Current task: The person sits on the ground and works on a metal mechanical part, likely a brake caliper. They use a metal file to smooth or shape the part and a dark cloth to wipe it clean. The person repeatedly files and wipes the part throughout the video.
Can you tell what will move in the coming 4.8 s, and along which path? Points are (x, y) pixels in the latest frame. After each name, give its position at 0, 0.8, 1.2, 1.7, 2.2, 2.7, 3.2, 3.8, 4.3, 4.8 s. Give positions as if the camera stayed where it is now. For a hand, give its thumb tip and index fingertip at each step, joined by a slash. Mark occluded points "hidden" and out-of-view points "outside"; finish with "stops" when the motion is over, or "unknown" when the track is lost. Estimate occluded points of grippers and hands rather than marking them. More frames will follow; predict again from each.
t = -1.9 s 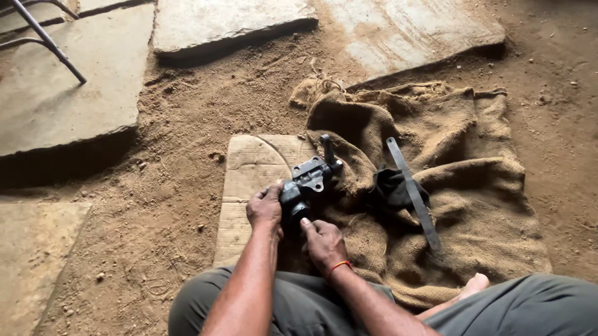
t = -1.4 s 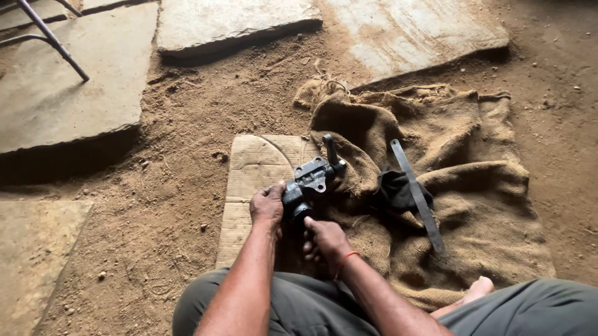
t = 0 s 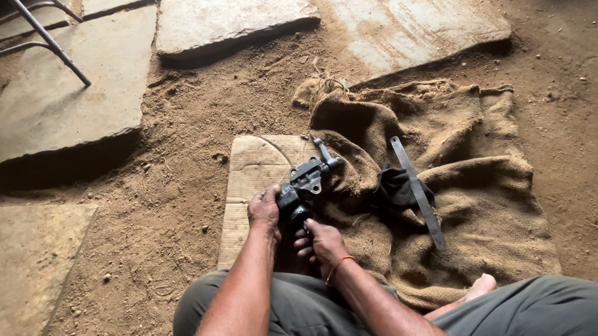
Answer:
black metal gearbox housing with lever arm: (303, 187) (311, 171) (314, 177) (315, 184) (301, 187) (295, 195) stops
left hand: (276, 186)/(278, 191) (282, 176)/(287, 168) (286, 161)/(304, 157) (288, 162)/(301, 164) (240, 183)/(257, 175) (228, 198)/(255, 204) (230, 195)/(259, 204) (233, 185)/(256, 200) stops
right hand: (307, 219)/(300, 234) (322, 211)/(322, 214) (324, 214)/(321, 211) (341, 211)/(342, 208) (327, 208)/(331, 204) (312, 222)/(321, 217) (319, 214)/(318, 216) (311, 219)/(316, 219) (313, 216)/(314, 218) (316, 214)/(312, 219)

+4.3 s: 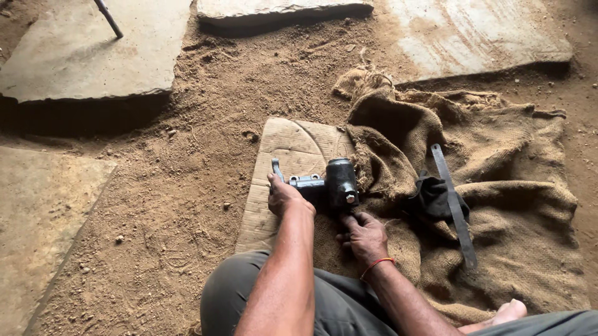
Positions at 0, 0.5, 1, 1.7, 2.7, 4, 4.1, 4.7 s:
black metal gearbox housing with lever arm: (327, 188) (327, 186) (326, 187) (325, 185) (333, 184) (331, 178) stops
left hand: (268, 171)/(286, 185) (267, 172)/(286, 186) (266, 172)/(284, 185) (263, 176)/(280, 184) (275, 166)/(286, 175) (359, 182)/(322, 158) stops

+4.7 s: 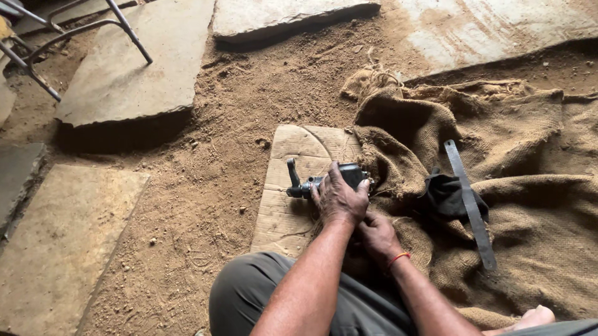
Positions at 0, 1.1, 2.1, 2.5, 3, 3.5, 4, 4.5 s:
black metal gearbox housing with lever arm: (338, 180) (335, 179) (335, 180) (336, 177) (326, 184) (349, 181) (356, 191) (360, 190)
left hand: (367, 183)/(331, 161) (363, 180)/(326, 159) (363, 184)/(329, 162) (364, 182)/(328, 158) (346, 186)/(323, 171) (331, 152)/(335, 155) (351, 168)/(349, 168) (349, 161)/(347, 162)
right hand: (351, 217)/(347, 221) (350, 217)/(345, 222) (353, 221)/(349, 209) (379, 185)/(375, 183) (362, 193)/(355, 190) (371, 178)/(373, 174) (387, 197)/(384, 174) (380, 171)/(384, 168)

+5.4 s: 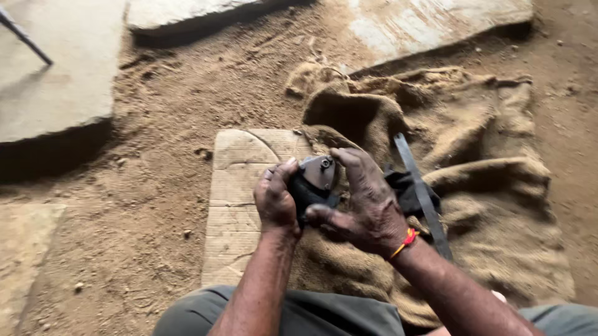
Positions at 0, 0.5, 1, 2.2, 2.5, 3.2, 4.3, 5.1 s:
black metal gearbox housing with lever arm: (313, 185) (316, 189) (330, 189) (317, 191) (318, 193) (313, 192) stops
left hand: (287, 164)/(292, 166) (330, 172)/(298, 160) (331, 165)/(307, 146) (318, 166)/(318, 151) (320, 171)/(321, 159) (320, 174)/(316, 163) (316, 178)/(314, 161) (315, 180)/(319, 159)
right hand: (311, 212)/(338, 151) (313, 234)/(328, 157) (324, 232)/(338, 149) (302, 230)/(323, 152) (305, 232)/(322, 151) stops

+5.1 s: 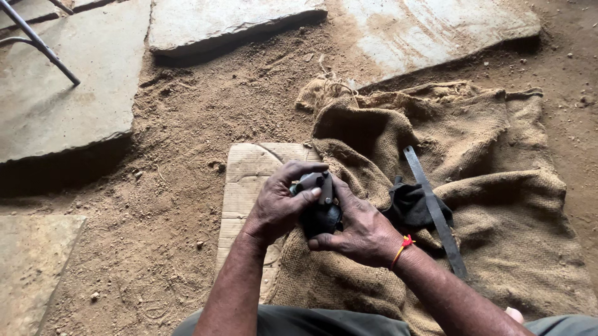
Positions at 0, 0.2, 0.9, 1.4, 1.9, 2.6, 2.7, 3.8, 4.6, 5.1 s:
black metal gearbox housing with lever arm: (319, 205) (316, 205) (315, 194) (321, 196) (319, 194) (322, 194) (323, 193) (327, 197) stops
long flat metal file blade: (435, 211) (435, 211) (441, 209) (443, 199) (444, 180) (383, 178) (393, 170) (342, 67) (311, 80) (316, 73)
left hand: (320, 191)/(324, 171) (321, 189)/(322, 175) (313, 170)/(312, 162) (321, 171)/(318, 161) (318, 167)/(317, 159) (323, 166)/(319, 160) (324, 166)/(320, 160) (334, 173)/(325, 165) stops
right hand: (309, 246)/(325, 166) (310, 245)/(327, 169) (417, 183)/(438, 174) (445, 204)/(452, 194) (452, 158)/(428, 162) (373, 208)/(372, 207) (378, 201)/(376, 202) (330, 142)/(313, 111) (303, 144)/(299, 133) (307, 121)/(313, 113)

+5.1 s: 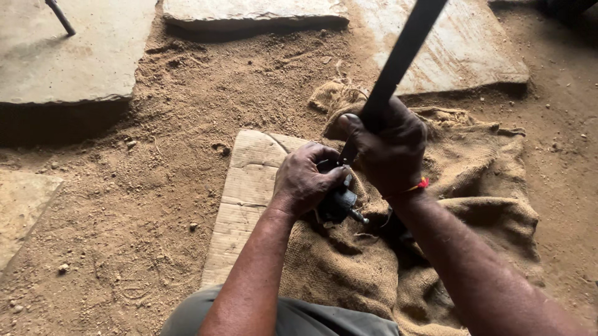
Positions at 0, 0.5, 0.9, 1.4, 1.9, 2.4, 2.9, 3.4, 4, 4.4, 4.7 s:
long flat metal file blade: (394, 69) (378, 73) (379, 73) (398, 70) (382, 84) (414, 76) (408, 75) (372, 76) (362, 71) (380, 73) (385, 75)
right hand: (346, 118)/(354, 111) (343, 137)/(336, 120) (346, 142)/(341, 125) (354, 118)/(361, 102) (335, 147)/(329, 130) (352, 138)/(338, 125) (344, 145)/(332, 127) (332, 134)/(334, 127) (336, 137)/(331, 117) (340, 151)/(332, 126) (342, 152)/(331, 126)

